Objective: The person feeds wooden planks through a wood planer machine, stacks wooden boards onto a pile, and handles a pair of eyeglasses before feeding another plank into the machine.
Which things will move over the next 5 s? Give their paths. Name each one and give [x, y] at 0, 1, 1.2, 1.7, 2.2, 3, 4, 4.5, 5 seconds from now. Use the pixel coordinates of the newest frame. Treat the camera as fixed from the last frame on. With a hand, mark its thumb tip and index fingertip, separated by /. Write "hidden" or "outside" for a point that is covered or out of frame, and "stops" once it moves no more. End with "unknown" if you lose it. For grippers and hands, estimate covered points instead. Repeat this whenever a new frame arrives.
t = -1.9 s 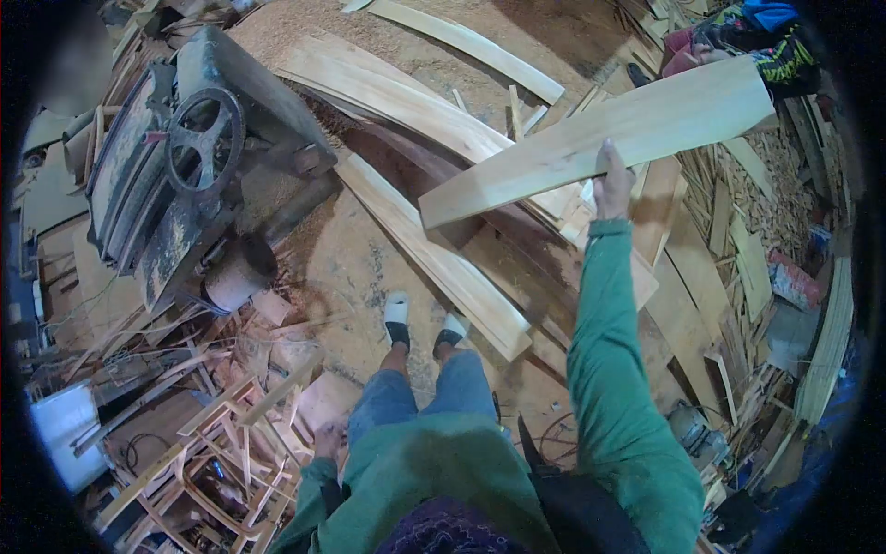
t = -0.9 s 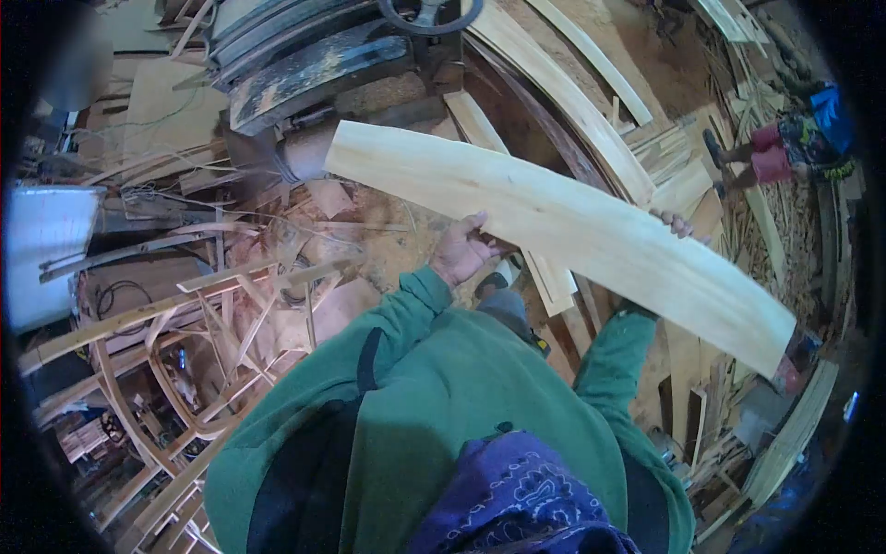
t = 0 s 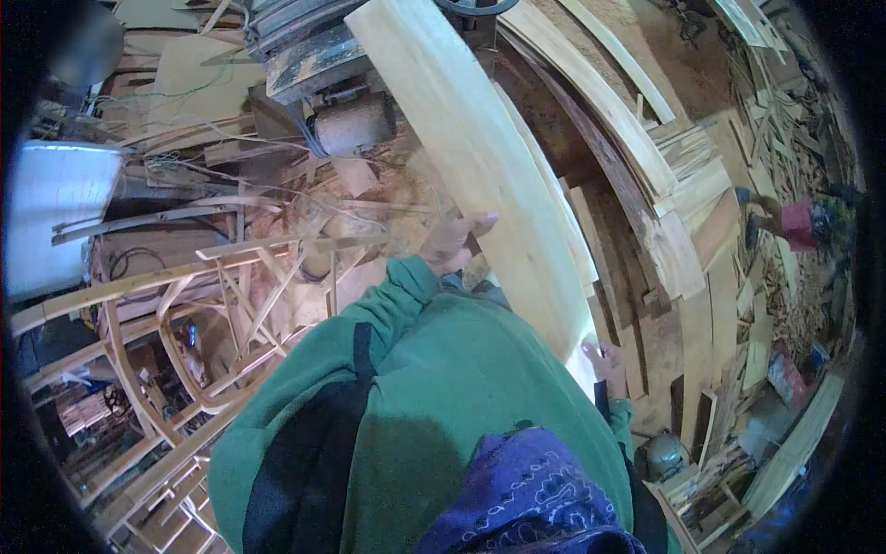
long pale wooden plank: [496, 187] [402, 167] [385, 152] [469, 166] [464, 168] [454, 160] [444, 152] [427, 116] [428, 121]
left hand: [489, 216]/[494, 198] [443, 138]/[448, 146] [415, 150]/[434, 166] [420, 138]/[450, 138] [421, 139]/[444, 140] [434, 170]/[444, 176] [422, 152]/[433, 160] [411, 107]/[411, 118] [409, 95]/[412, 106]
right hand: [585, 349]/[589, 345] [563, 324]/[571, 274] [556, 336]/[565, 300] [557, 357]/[558, 370] [552, 367]/[549, 385] [531, 333]/[530, 354] [514, 349]/[512, 368] [482, 277]/[478, 299] [479, 245]/[472, 266]

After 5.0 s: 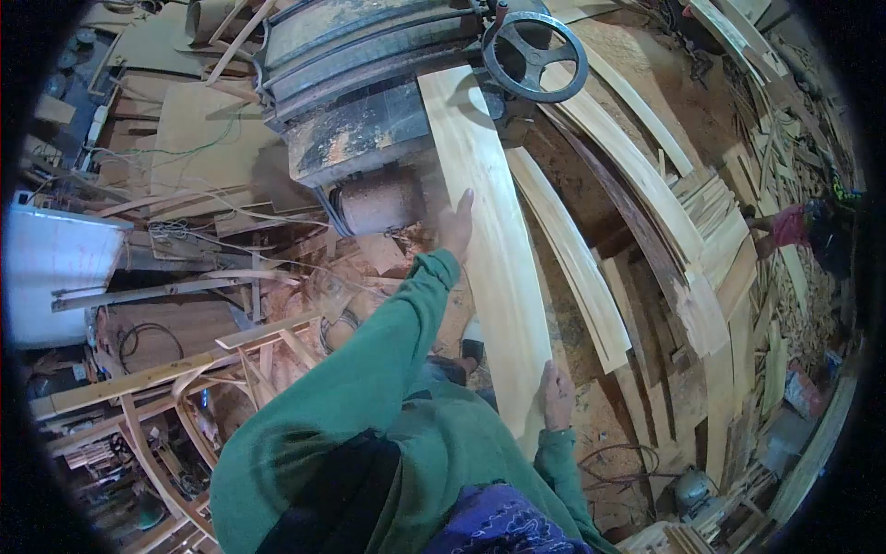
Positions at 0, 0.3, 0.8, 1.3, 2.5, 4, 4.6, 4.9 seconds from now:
long pale wooden plank: [493, 229] [493, 229] [489, 214] [487, 196] [476, 198] [463, 153] [465, 132] [466, 121]
left hand: [468, 194]/[466, 203] [483, 246]/[481, 243] [484, 234]/[480, 232] [486, 212]/[478, 220] [485, 303]/[482, 301] [484, 287]/[458, 265] [481, 262]/[455, 243] [476, 241]/[452, 226]
right hand: [551, 365]/[543, 384] [548, 383]/[545, 400] [543, 372]/[536, 384] [546, 355]/[539, 373] [523, 371]/[521, 372] [591, 381]/[588, 395] [613, 388]/[611, 401] [613, 397]/[612, 407]

